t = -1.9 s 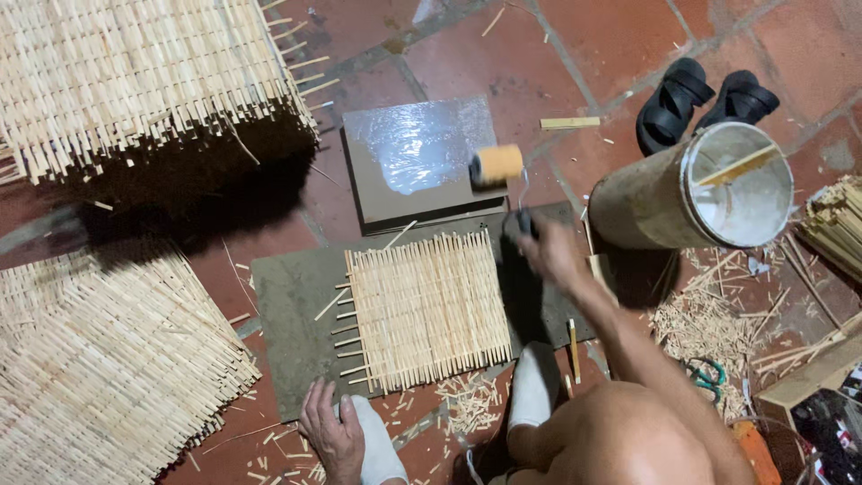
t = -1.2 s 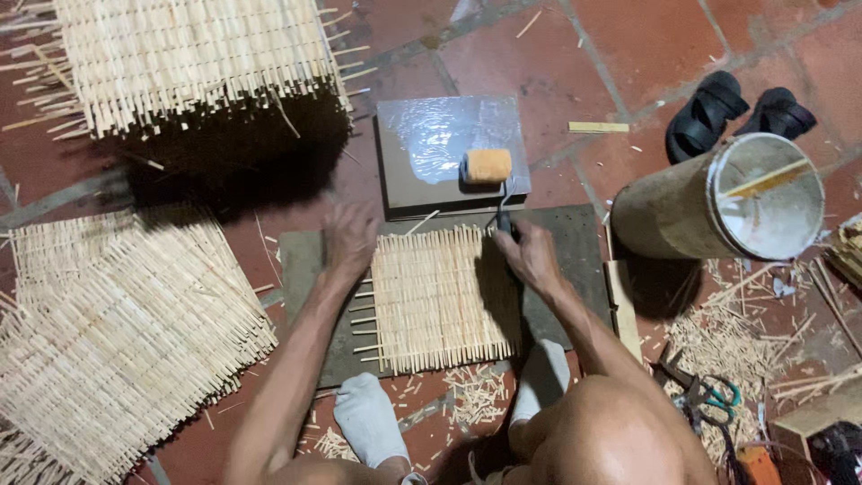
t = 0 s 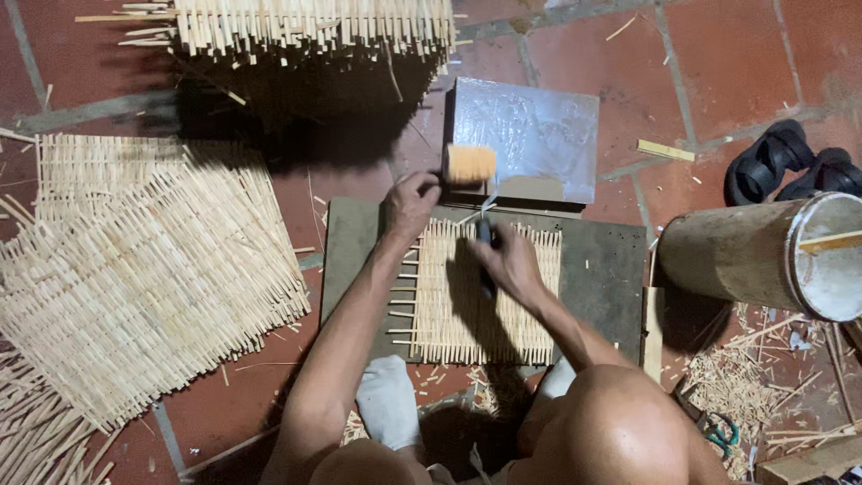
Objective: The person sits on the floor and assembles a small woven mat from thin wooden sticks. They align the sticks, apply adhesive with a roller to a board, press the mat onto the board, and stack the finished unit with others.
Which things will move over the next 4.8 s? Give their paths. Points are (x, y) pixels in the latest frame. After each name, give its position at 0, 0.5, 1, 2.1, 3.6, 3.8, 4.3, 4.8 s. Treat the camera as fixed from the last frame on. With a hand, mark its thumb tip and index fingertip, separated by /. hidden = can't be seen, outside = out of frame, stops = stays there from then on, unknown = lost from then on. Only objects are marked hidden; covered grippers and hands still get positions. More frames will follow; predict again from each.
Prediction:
small paint roller with orange sleeve and black handle: (478, 178) (542, 181) (498, 175) (545, 182) (516, 154) (491, 139) (563, 124) (593, 106)
left hand: (437, 188)/(434, 180) (415, 186)/(420, 178) (405, 190)/(414, 179) (405, 191)/(413, 180) (404, 194)/(414, 180) (402, 198)/(414, 181) (405, 196)/(416, 184) (441, 204)/(440, 189)
right hand: (470, 240)/(483, 225) (602, 198)/(600, 178) (547, 176)/(544, 159) (602, 187)/(599, 170) (572, 170)/(572, 151) (544, 143)/(544, 121) (608, 132)/(613, 112) (639, 115)/(637, 100)

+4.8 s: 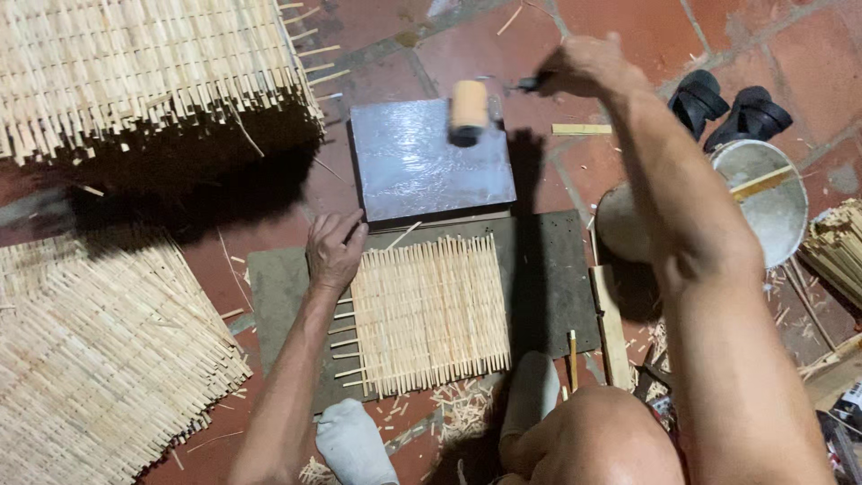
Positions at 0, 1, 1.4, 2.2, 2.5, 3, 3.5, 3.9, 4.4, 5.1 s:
small paint roller with orange sleeve and black handle: (485, 100) (525, 161) (516, 120) (478, 109) (491, 222) (445, 128) (432, 140) (432, 211) (382, 118) (384, 172)
left hand: (363, 227)/(359, 213) (361, 226)/(354, 219) (360, 225)/(355, 219) (358, 224)/(355, 217) (359, 223)/(356, 216) (355, 220)/(354, 213) (352, 220)/(353, 212) (349, 219)/(349, 212) (346, 217)/(347, 210) (333, 210)/(335, 201)
right hand: (529, 99)/(525, 85) (545, 210)/(551, 196) (512, 165)/(520, 161) (474, 160)/(484, 157) (496, 281)/(507, 264) (442, 185)/(452, 178) (433, 202)/(447, 191) (437, 274)/(447, 262) (389, 180)/(401, 176) (404, 233)/(416, 227)

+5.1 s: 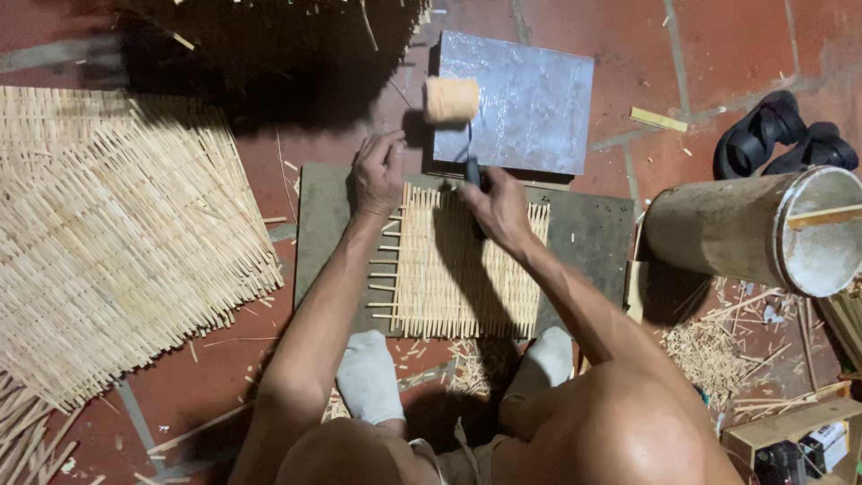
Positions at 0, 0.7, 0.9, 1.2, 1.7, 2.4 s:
small paint roller with orange sleeve and black handle: (461, 116) (488, 146) (572, 157) (665, 163) (846, 287) (783, 304)
left hand: (397, 143)/(400, 134) (394, 149)/(398, 141) (394, 150)/(396, 143) (389, 153)/(394, 144) (384, 150)/(390, 147) (409, 85)/(415, 117)
right hand: (463, 185)/(473, 182) (552, 153)/(543, 146) (633, 162)/(626, 144) (749, 197)/(751, 173) (798, 371)/(825, 358) (623, 153)/(616, 129)

